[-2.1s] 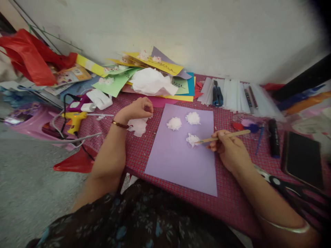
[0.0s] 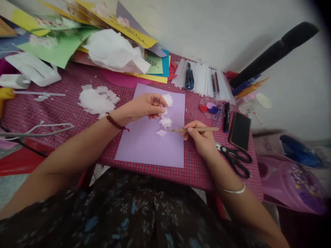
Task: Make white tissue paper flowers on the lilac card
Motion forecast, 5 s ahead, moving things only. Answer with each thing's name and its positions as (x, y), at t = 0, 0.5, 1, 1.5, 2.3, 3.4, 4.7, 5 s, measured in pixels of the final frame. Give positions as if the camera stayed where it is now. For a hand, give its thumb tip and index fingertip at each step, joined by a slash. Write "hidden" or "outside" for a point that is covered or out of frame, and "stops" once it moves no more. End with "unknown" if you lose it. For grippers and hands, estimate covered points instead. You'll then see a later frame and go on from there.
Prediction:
small white tissue piece: (163, 112) (161, 121) (161, 122) (160, 122) (165, 124) (164, 125) hidden hidden
left hand: (166, 112)/(165, 109) (160, 121)/(159, 121) (160, 122)/(159, 123) (159, 123)/(158, 123) (163, 125)/(163, 124) (163, 123)/(164, 120) (158, 133)/(159, 133) (157, 137)/(164, 135)
right hand: (187, 128)/(185, 130) (187, 123)/(185, 126) (184, 121)/(182, 124) (188, 119)/(187, 123) (187, 119)/(185, 122) (185, 123)/(182, 126) (189, 122)/(185, 125) (190, 122)/(187, 126)

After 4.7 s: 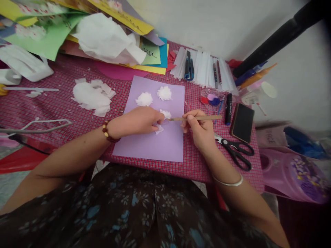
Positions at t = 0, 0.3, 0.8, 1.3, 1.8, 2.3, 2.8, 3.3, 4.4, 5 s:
wooden stick tool: (195, 118) (197, 118) (202, 116) (197, 121) (190, 122) (181, 129) (194, 116) (193, 117) (187, 122) (185, 126)
small white tissue piece: (159, 130) (159, 129) (165, 119) (167, 121) (168, 119) hidden hidden hidden hidden hidden
left hand: (156, 127)/(158, 126) (155, 131)/(163, 129) (162, 118)/(162, 120) (164, 115)/(168, 116) (167, 114)/(168, 116) (161, 100)/(161, 102) (80, 57)/(80, 66) unknown
right hand: (188, 114)/(185, 118) (189, 114)/(186, 118) (193, 112)/(189, 118) (188, 117)/(185, 123) (181, 121)/(177, 123) (176, 128)/(171, 129) (187, 113)/(185, 117) (186, 114)/(183, 119) (179, 119)/(177, 119) (176, 125)/(173, 125)

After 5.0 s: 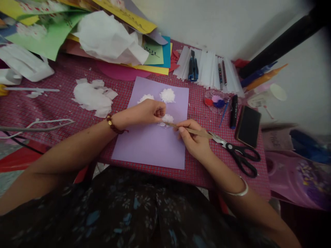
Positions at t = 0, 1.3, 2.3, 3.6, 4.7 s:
wooden stick tool: (188, 130) (196, 125) (192, 124) (191, 135) (191, 129)
small white tissue piece: hidden (113, 96) (172, 131) (165, 123) hidden
left hand: (159, 120)/(161, 118) (111, 94)/(105, 95) (178, 129)/(171, 130) (161, 103)/(158, 101) (158, 110)/(160, 110)
right hand: (179, 129)/(176, 128) (186, 122)/(181, 127) (187, 129)/(183, 127) (182, 132)/(175, 133) (184, 126)/(177, 128)

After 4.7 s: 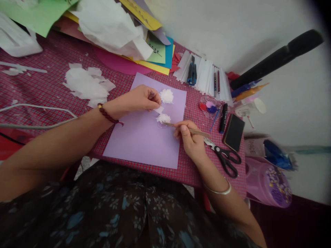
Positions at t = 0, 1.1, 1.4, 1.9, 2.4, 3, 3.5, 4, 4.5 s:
wooden stick tool: (187, 130) (187, 131) (184, 133) (196, 128) (194, 127) (197, 126) (194, 127) (195, 126) (190, 131)
small white tissue piece: (159, 110) (161, 123) (161, 122) hidden hidden hidden hidden hidden hidden
small white tissue piece: hidden hidden hidden hidden hidden (130, 96) (162, 118) (165, 124) (165, 123)
left hand: (157, 108)/(158, 108) (158, 118)/(160, 118) (154, 114)/(160, 116) (154, 111)/(160, 115) (93, 73)/(91, 70) (131, 93)/(129, 92) (161, 115)/(159, 117) (163, 121)/(162, 124) (167, 116)/(164, 118)
right hand: (182, 126)/(174, 128) (180, 126)/(173, 129) (176, 129)/(169, 130) (193, 121)/(184, 126) (191, 120)/(182, 125) (194, 120)/(183, 125) (189, 122)/(180, 127) (192, 120)/(184, 126) (183, 126)/(177, 130)

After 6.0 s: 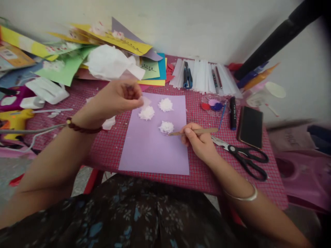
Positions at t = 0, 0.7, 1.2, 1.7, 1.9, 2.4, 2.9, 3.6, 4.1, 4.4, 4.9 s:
wooden stick tool: (193, 132) (191, 127) (200, 128) (191, 133) (191, 135) (200, 131) (194, 131) (189, 137) (192, 141) (201, 128) (194, 127)
small white tissue piece: (145, 102) (163, 135) (168, 130) (167, 128) hidden hidden hidden hidden hidden hidden hidden
small white tissue piece: hidden hidden hidden hidden hidden (165, 128) (165, 135) (166, 129) hidden hidden hidden
left hand: (143, 102)/(137, 100) (161, 134)/(163, 136) (164, 129)/(166, 127) (165, 118)/(165, 115) (162, 116)/(161, 116) (162, 124)/(161, 125) (161, 133)/(160, 134) (163, 124)/(165, 122) (155, 116)/(159, 117) (155, 123)/(159, 123) (108, 105)/(112, 105)
right hand: (184, 128)/(181, 135) (185, 122)/(181, 128) (194, 122)/(188, 129) (182, 130)/(179, 136) (182, 131)/(179, 136) (193, 125)/(187, 131) (186, 127)/(182, 134) (178, 133)/(175, 137) (181, 136)/(177, 139) (193, 122)/(189, 128) (187, 122)/(184, 129)

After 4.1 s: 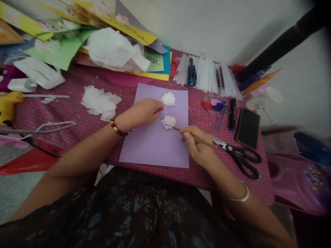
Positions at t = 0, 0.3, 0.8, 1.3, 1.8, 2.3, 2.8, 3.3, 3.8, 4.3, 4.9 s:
wooden stick tool: (193, 137) (204, 125) (196, 124) (197, 125) (197, 125) (193, 130) (190, 131) (191, 126) (192, 130) (185, 135) (192, 135)
small white tissue piece: hidden hidden (115, 99) (132, 101) (155, 103) (157, 114) (158, 121) (155, 130) (163, 127) (163, 124) (162, 123)
left hand: (156, 111)/(161, 111) (157, 117)/(160, 118) (107, 94)/(112, 95) unknown
right hand: (183, 132)/(179, 135) (196, 118)/(191, 125) (190, 118)/(186, 125) (191, 119)/(185, 126) (192, 118)/(186, 126) (184, 126)/(179, 129) (184, 127)/(178, 130) (186, 121)/(181, 125) (187, 125)/(181, 129) (176, 133)/(171, 133) (179, 134)/(173, 134)

